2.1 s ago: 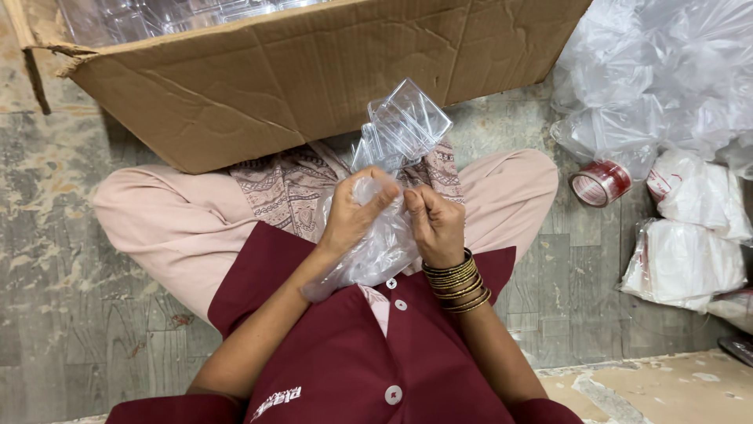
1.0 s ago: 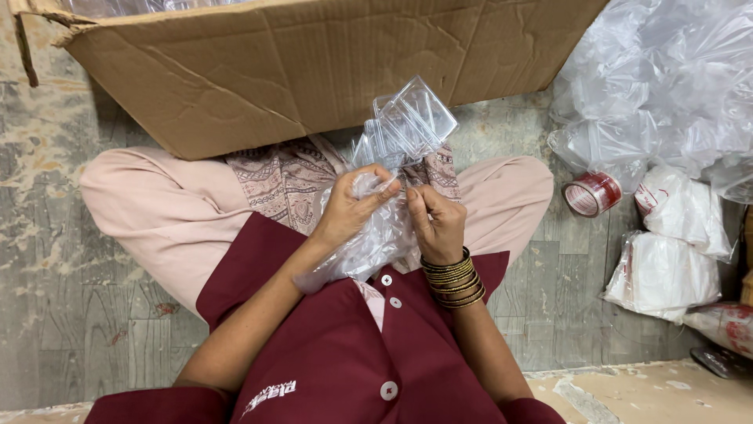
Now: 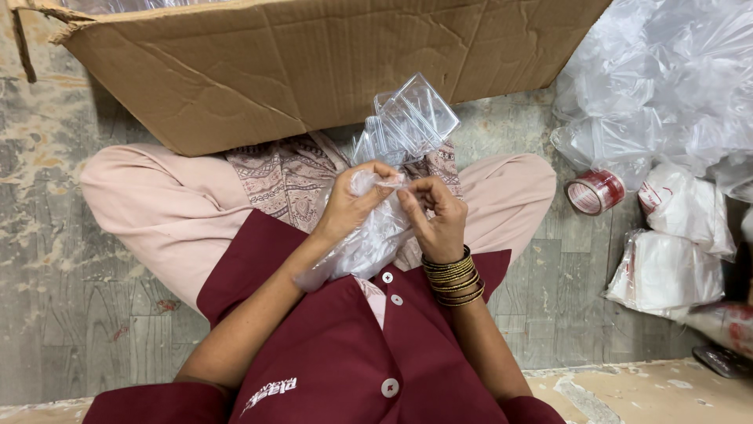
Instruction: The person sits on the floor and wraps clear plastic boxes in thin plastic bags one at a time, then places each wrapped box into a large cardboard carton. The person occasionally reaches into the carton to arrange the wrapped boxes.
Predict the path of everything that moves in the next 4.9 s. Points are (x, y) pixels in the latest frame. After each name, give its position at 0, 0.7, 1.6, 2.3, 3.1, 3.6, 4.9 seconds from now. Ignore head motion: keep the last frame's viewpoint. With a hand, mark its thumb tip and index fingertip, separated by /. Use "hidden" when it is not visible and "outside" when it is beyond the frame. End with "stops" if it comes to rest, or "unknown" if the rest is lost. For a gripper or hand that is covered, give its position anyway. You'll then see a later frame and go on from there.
bunch of thin plastic bags: (359, 238) (365, 242) (346, 239) (324, 183) (315, 235) (335, 197) (378, 182)
clear plastic box: (420, 113) (420, 113) (420, 113) (402, 135) (378, 230) hidden hidden
thin plastic bag: hidden hidden (398, 215) (385, 160) (369, 232) hidden hidden
left hand: (395, 181)/(391, 186) (400, 187)/(392, 200) (393, 202)/(391, 208) (385, 108)/(396, 99) (403, 186)/(406, 185) (334, 173)/(360, 152) (374, 128)/(385, 144)
right hand: (409, 190)/(409, 192) (419, 181)/(415, 188) (447, 184)/(437, 197) (443, 127)/(436, 90) (428, 194)/(424, 202) (625, 56)/(606, 63) (406, 177)/(416, 154)

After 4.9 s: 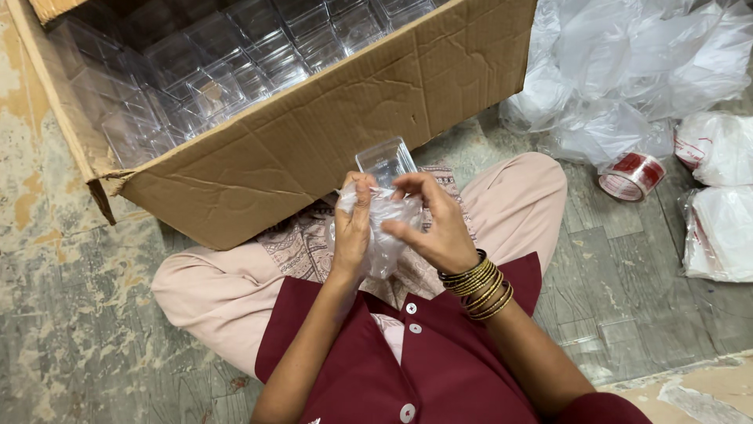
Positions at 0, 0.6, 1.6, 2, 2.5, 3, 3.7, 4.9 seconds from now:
bunch of thin plastic bags: (376, 226) (371, 240) (305, 188) (306, 209) (308, 212) (356, 238) (359, 223) (370, 230)
clear plastic box: (386, 164) (386, 164) (395, 178) (364, 193) (349, 236) (519, 125) hidden hidden
thin plastic bag: hidden (390, 226) (387, 187) (350, 204) (345, 237) (522, 126) hidden hidden
left hand: (359, 182)/(376, 191) (382, 204)/(386, 199) (378, 172)/(371, 140) (359, 160)/(356, 158) (342, 189)/(341, 194) (369, 214)/(371, 199) (363, 216)/(371, 188) (372, 197)/(379, 193)
right hand: (398, 215)/(401, 191) (419, 189)/(414, 198) (417, 185)/(416, 168) (394, 185)/(392, 161) (387, 207)/(379, 200) (608, 85)/(587, 104) (383, 206)/(390, 181) (395, 195)/(397, 201)

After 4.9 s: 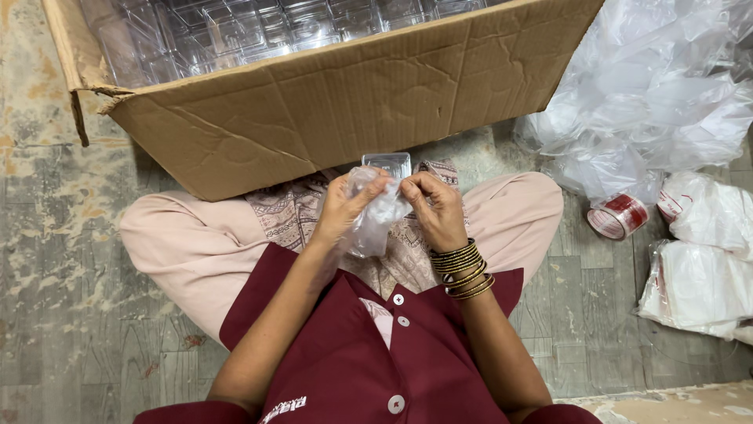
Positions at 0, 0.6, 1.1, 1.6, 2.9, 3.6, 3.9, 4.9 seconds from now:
bunch of thin plastic bags: (371, 214) (320, 191) (322, 190) (325, 200) (371, 203) (371, 209) (371, 212) (364, 250)
clear plastic box: (386, 168) (386, 168) (389, 188) (378, 208) hidden hidden hidden hidden
thin plastic bag: (388, 206) (391, 210) (382, 200) (373, 218) hidden hidden hidden hidden
left hand: (381, 181)/(387, 180) (394, 188)/(397, 175) (384, 158)/(387, 153) (381, 174)/(379, 178) (372, 175)/(371, 165) (372, 173)/(369, 176) (374, 177)/(372, 179) (383, 212)/(385, 215)
right hand: (403, 185)/(402, 191) (418, 204)/(420, 184) (410, 186)/(413, 164) (404, 196)/(397, 177) (382, 182)/(387, 181) (384, 186)/(384, 189) (389, 185)/(390, 194) (434, 182)/(430, 175)

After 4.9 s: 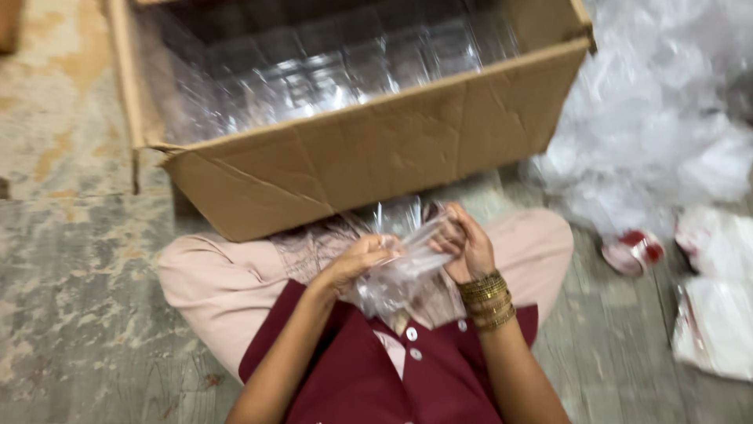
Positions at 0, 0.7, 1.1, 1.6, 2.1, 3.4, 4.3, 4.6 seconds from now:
bunch of thin plastic bags: (379, 286) (332, 237) (333, 250) (340, 248) (366, 261) (391, 244) (387, 255) (383, 256)
clear plastic box: (398, 216) (396, 212) (383, 240) (385, 258) (598, 133) hidden hidden hidden
thin plastic bag: (414, 253) (394, 238) (374, 246) (375, 258) (594, 134) hidden hidden hidden
left hand: (396, 249)/(399, 252) (392, 216)/(383, 190) (382, 217)/(386, 221) (385, 228)/(389, 224) (376, 246)/(389, 229) (383, 218)/(386, 210) (383, 226)/(386, 229) (383, 221)/(376, 229)
right hand: (444, 221)/(441, 214) (415, 230)/(416, 214) (412, 225)/(408, 205) (399, 249)/(393, 242) (677, 121)/(665, 130) (395, 241)/(398, 237) (395, 239)/(397, 233) (393, 239)/(393, 240)

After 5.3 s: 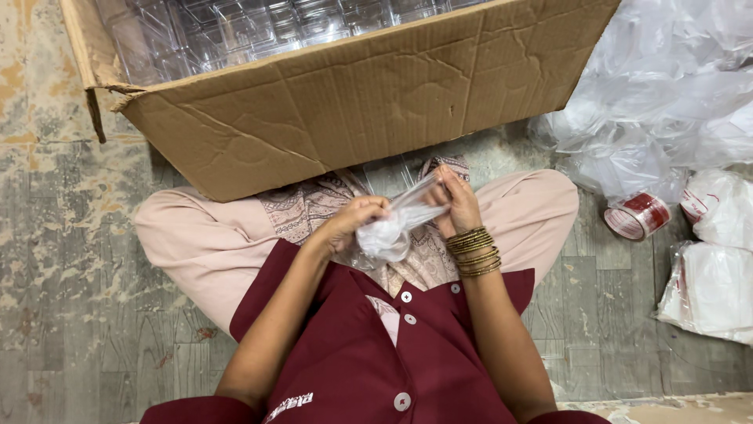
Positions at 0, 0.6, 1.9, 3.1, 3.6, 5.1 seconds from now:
bunch of thin plastic bags: (374, 241) (363, 236) (343, 238) (349, 251) (336, 230) (342, 191)
clear plastic box: (391, 177) (388, 180) (373, 193) (379, 222) hidden hidden
thin plastic bag: (408, 212) (386, 192) (361, 210) (377, 225) hidden hidden
left hand: (394, 211)/(394, 214) (383, 162)/(368, 172) (365, 175)/(369, 180) (396, 183)/(399, 194) (354, 182)/(364, 171) (340, 161)/(350, 154)
right hand: (443, 164)/(437, 173) (398, 180)/(406, 165) (393, 196)/(391, 166) (400, 211)/(394, 206) (731, 60)/(717, 69) (217, 25)/outside

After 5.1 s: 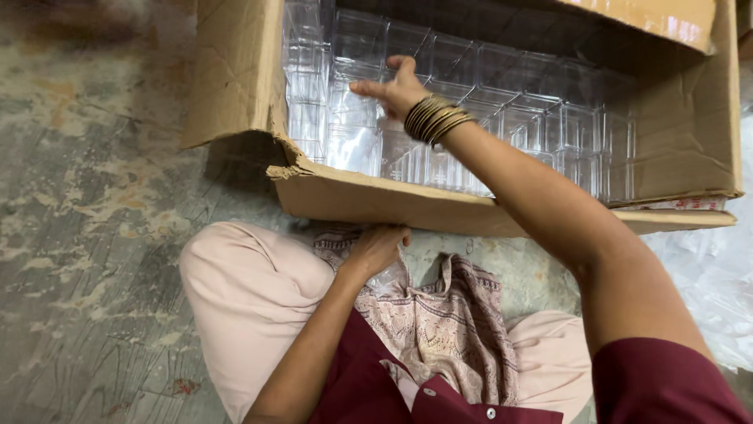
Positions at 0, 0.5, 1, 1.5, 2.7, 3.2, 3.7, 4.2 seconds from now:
bunch of thin plastic bags: (388, 273) (386, 275) (385, 254) (379, 249) stops
clear plastic box: (353, 135) (353, 142) (359, 129) (376, 88) (441, 269) stops
clear plastic box: hidden hidden hidden hidden (444, 162) (469, 237) (459, 271) (459, 271)
left hand: (396, 243)/(408, 240) (397, 241)/(408, 239) (383, 217)/(400, 214) (379, 209)/(394, 204) (365, 213)/(380, 213) stops
right hand: (349, 87)/(390, 58) (353, 161)/(358, 123) (354, 160)/(353, 112) (381, 134)/(388, 13) (434, 188)/(431, 141) (513, 239)/(509, 152) (522, 234)/(512, 237) (540, 151)/(591, 101)

